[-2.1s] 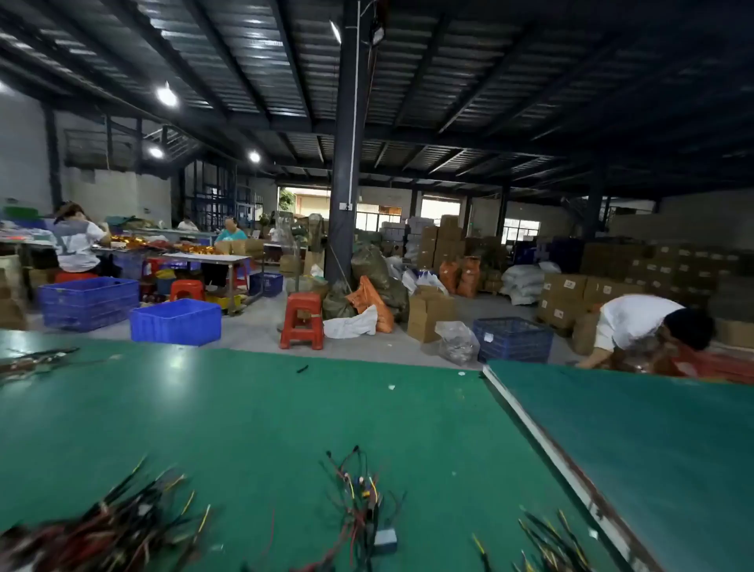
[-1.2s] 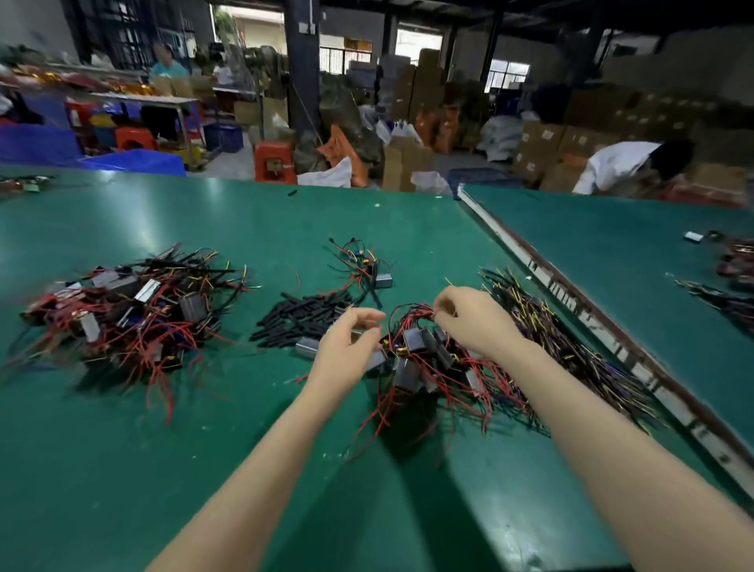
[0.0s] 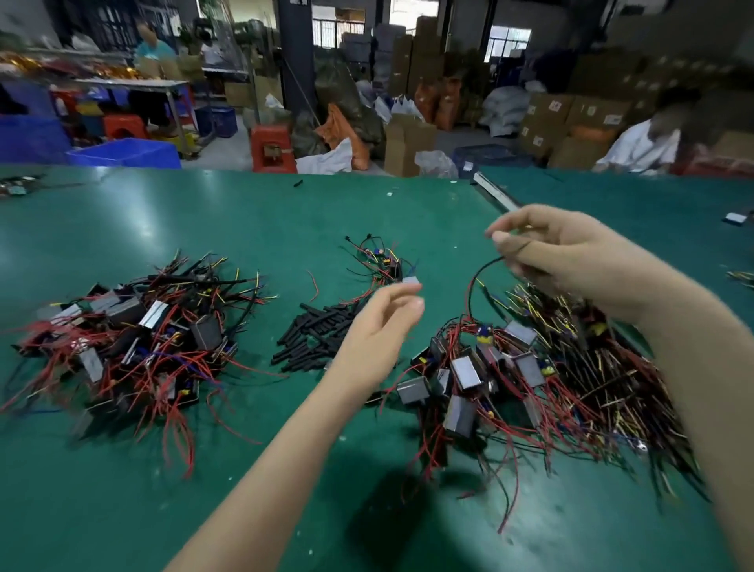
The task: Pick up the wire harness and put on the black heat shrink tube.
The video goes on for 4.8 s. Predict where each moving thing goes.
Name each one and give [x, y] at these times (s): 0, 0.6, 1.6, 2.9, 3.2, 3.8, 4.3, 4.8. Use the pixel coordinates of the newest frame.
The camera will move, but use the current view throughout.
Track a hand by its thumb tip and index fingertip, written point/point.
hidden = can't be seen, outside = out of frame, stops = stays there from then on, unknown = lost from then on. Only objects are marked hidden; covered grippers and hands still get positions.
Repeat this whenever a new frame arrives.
grey module with red and black wires: [488, 351] [400, 446] [397, 442] [370, 477] [396, 482] [390, 508] [356, 480] [371, 485]
left hand: [416, 299]/[427, 286] [363, 362]/[384, 385] [377, 381]/[377, 380] [342, 389]/[354, 377] [358, 392]/[368, 390] [360, 399]/[373, 402] [318, 384]/[340, 390] [339, 395]/[345, 395]
right hand: [490, 236]/[481, 238] [381, 364]/[380, 358] [375, 393]/[370, 388] [368, 418]/[364, 409] [375, 405]/[377, 399] [387, 393]/[373, 399] [342, 341]/[348, 322] [337, 339]/[337, 330]

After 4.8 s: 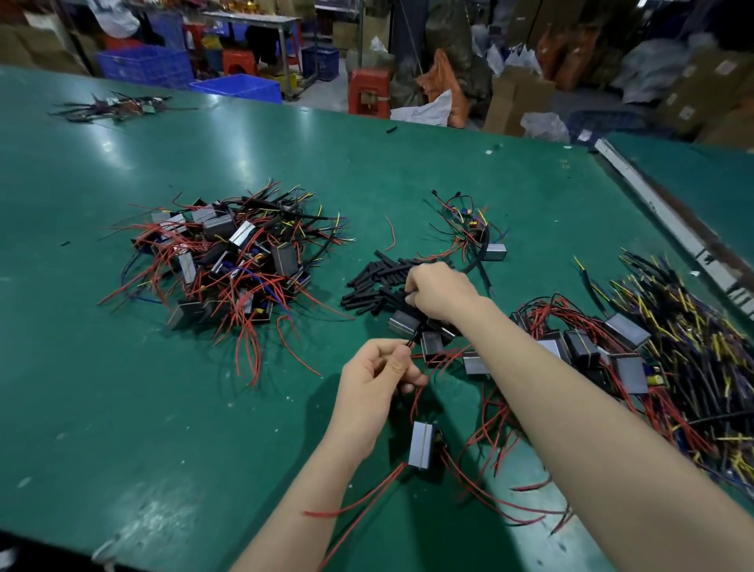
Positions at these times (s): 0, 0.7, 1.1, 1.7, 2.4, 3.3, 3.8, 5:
grey module with red and black wires: [422, 445] [418, 450] [417, 451] [417, 449] [425, 444] [422, 429] [427, 427] [402, 421]
black heat shrink tube: hidden [430, 326] [421, 333] [417, 336] [433, 353] [424, 349] [424, 348] [374, 357]
left hand: [406, 348]/[411, 350] [407, 351]/[409, 356] [407, 353]/[410, 357] [403, 352]/[406, 355] [416, 375]/[400, 352] [416, 375]/[395, 349] [427, 380]/[419, 366] [401, 354]/[401, 343]
right hand: [409, 293]/[410, 285] [444, 306]/[453, 289] [430, 309]/[435, 292] [426, 316]/[433, 301] [443, 329]/[453, 313] [421, 340]/[447, 310] [416, 347]/[429, 330] [437, 325]/[421, 321]

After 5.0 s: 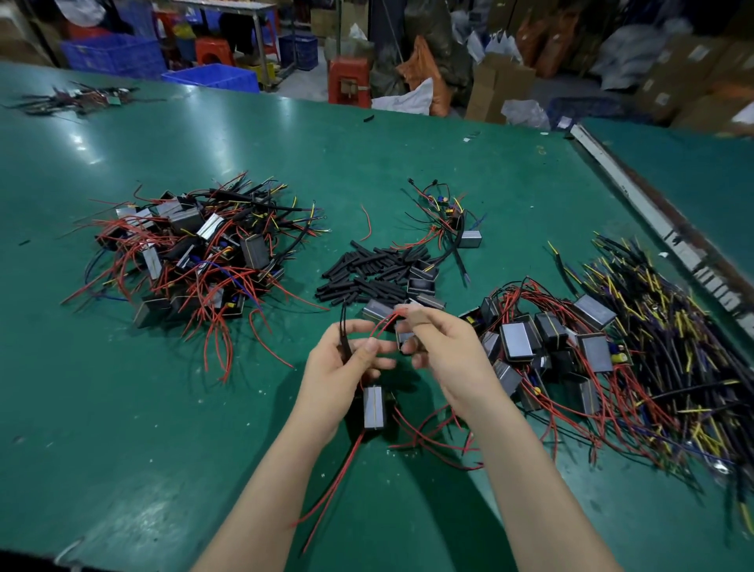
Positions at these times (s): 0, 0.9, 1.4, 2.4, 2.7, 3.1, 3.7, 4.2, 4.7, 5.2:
grey module with red and black wires: [375, 407] [370, 403] [371, 403] [371, 405] [373, 407] [373, 409] [398, 403] [395, 399] [393, 407] [406, 414]
black heat shrink tube: [345, 346] [342, 341] [342, 340] [346, 344] [350, 346] [353, 349] [394, 340] [383, 338] [372, 346] [401, 367]
black heat shrink tube: hidden hidden [413, 258] [436, 294] [435, 301] [399, 323] [428, 321] [406, 331] [407, 342] [410, 362]
left hand: [373, 341]/[372, 330] [368, 334]/[368, 335] [368, 333]/[367, 335] [371, 337]/[372, 338] [376, 342]/[377, 341] [383, 350]/[377, 335] [395, 363]/[384, 334] [390, 358]/[374, 332] [399, 365]/[392, 347] [406, 336]/[431, 335]
right hand: [408, 310]/[392, 308] [360, 276]/[362, 273] [420, 242]/[428, 229] [442, 290]/[457, 283] [443, 295]/[458, 289] [403, 311]/[417, 296] [434, 309]/[467, 295] [404, 323]/[411, 314] [426, 309]/[412, 302] [460, 313]/[447, 307]

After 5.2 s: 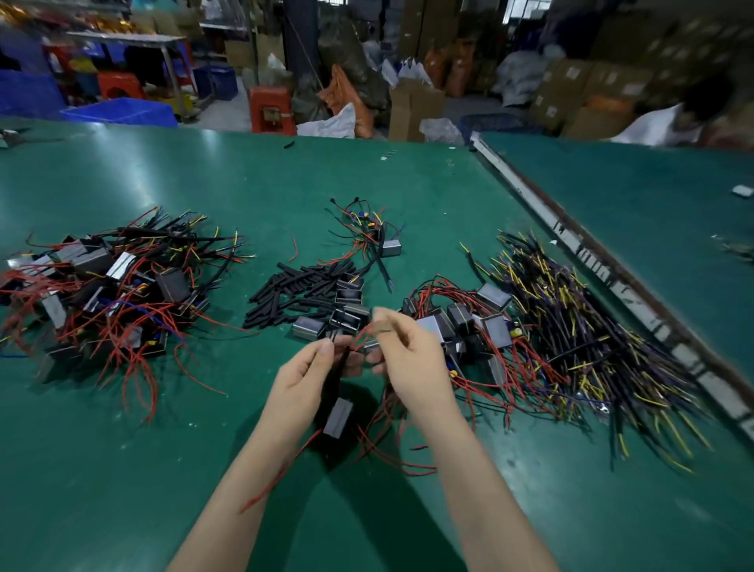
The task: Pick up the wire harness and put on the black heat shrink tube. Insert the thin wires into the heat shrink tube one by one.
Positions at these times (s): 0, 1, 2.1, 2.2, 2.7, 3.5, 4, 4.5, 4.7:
black heat shrink tube: [330, 375] [342, 379] [347, 379] [347, 379] [345, 379] [334, 350] [326, 352] [310, 354] [288, 386]
black heat shrink tube: [338, 368] [345, 372] [347, 370] [347, 370] [345, 370] [346, 365] [337, 375] [327, 376] [323, 377]
black cable with yellow and purple wires: hidden hidden hidden hidden hidden [398, 296] [397, 312] [434, 304] [437, 308]
left hand: [331, 345]/[354, 340] [336, 350]/[359, 353] [334, 350]/[356, 356] [333, 349]/[356, 356] [332, 349]/[354, 351] [352, 358]/[356, 351] [345, 360]/[344, 348] [333, 346]/[313, 327] [343, 328]/[315, 309]
right hand: [376, 315]/[364, 312] [579, 327]/[594, 309] [599, 318]/[605, 315] [596, 317]/[604, 302] [636, 283]/[628, 278] [443, 272]/[428, 276] [434, 278]/[424, 295] [484, 281]/[466, 292] [488, 287]/[472, 296]

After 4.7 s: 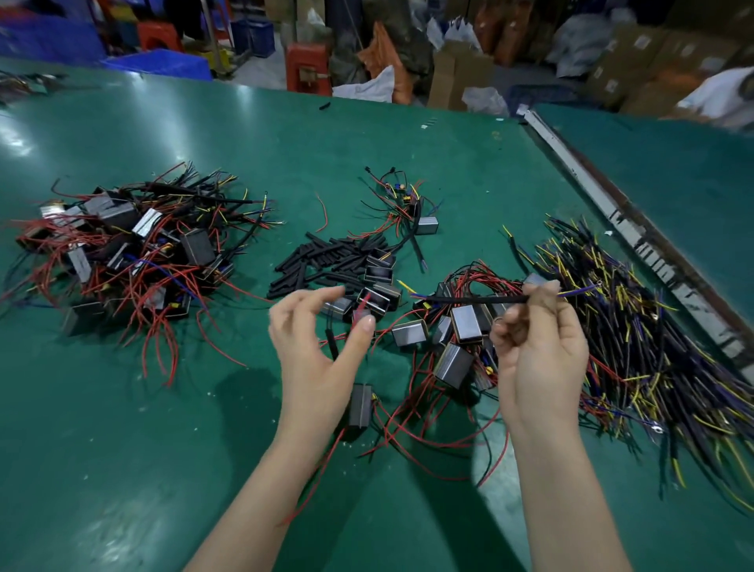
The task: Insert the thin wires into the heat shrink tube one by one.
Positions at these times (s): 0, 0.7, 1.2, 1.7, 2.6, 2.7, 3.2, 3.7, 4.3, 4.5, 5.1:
grey module with red and black wires: [359, 406] [359, 406] [359, 406] [359, 406] hidden hidden hidden [356, 417] [363, 423] [374, 435] [381, 437]
black heat shrink tube: [350, 365] [336, 369] [324, 373] [324, 373] [324, 373] [324, 373] [324, 373] hidden hidden hidden hidden
black cable with yellow and purple wires: [481, 300] [486, 315] [496, 363] [505, 380] [536, 380] [551, 372] [508, 390] [524, 367] [463, 369] [468, 370] [471, 382]
left hand: [374, 312]/[346, 289] [406, 293]/[414, 308] [434, 310]/[430, 316] [437, 341]/[443, 334] [389, 347]/[384, 363] [402, 343]/[402, 360] [431, 322]/[438, 334] [354, 302]/[356, 298] [367, 332]/[381, 316] [395, 340]/[409, 331] [407, 329]/[417, 326]
right hand: [545, 282]/[525, 290] [457, 307]/[438, 298] [447, 327]/[444, 325] [458, 342]/[459, 342] [471, 327]/[493, 331] [483, 322]/[507, 327] [443, 340]/[455, 342] [454, 318]/[478, 328] [408, 330]/[425, 335] [413, 323]/[428, 331] [416, 331]/[428, 334]

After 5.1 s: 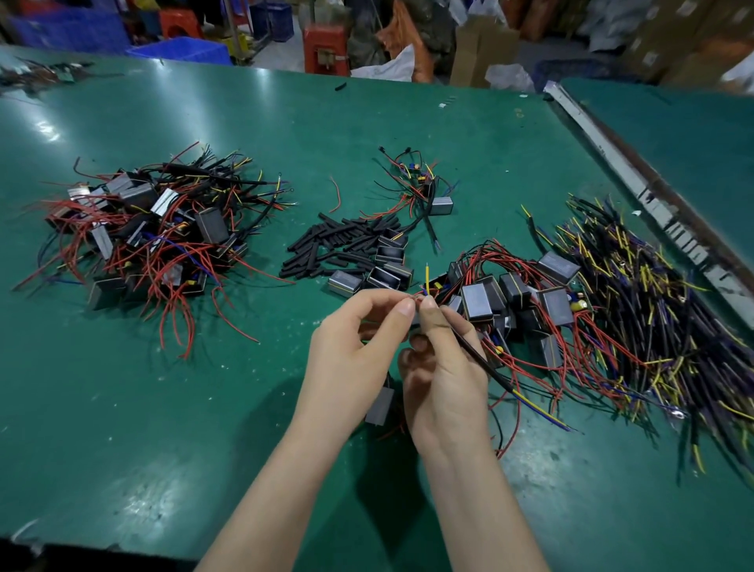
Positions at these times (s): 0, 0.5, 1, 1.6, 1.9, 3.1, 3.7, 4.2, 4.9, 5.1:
grey module with red and black wires: [381, 406] [380, 402] [380, 401] [381, 403] [378, 420] hidden [410, 432] [408, 430] [405, 426] [404, 425]
black cable with yellow and purple wires: [475, 356] [477, 357] [476, 353] [486, 353] [492, 316] [501, 356] [503, 363] [513, 362] [505, 359] [508, 339]
left hand: [411, 302]/[421, 299] [399, 303]/[411, 311] [398, 304]/[414, 309] [406, 314]/[419, 320] [412, 336]/[415, 341] [418, 322]/[419, 324] [420, 317]/[426, 323] [417, 334]/[435, 339] [428, 329]/[437, 335] [432, 327]/[439, 331]
right hand: [420, 304]/[433, 308] [416, 305]/[434, 312] [416, 307]/[433, 314] [421, 313]/[438, 320] [414, 322]/[443, 316] [448, 317]/[456, 322] [446, 320]/[451, 325] [443, 315]/[471, 330] [461, 321]/[458, 332] [462, 318]/[477, 323]

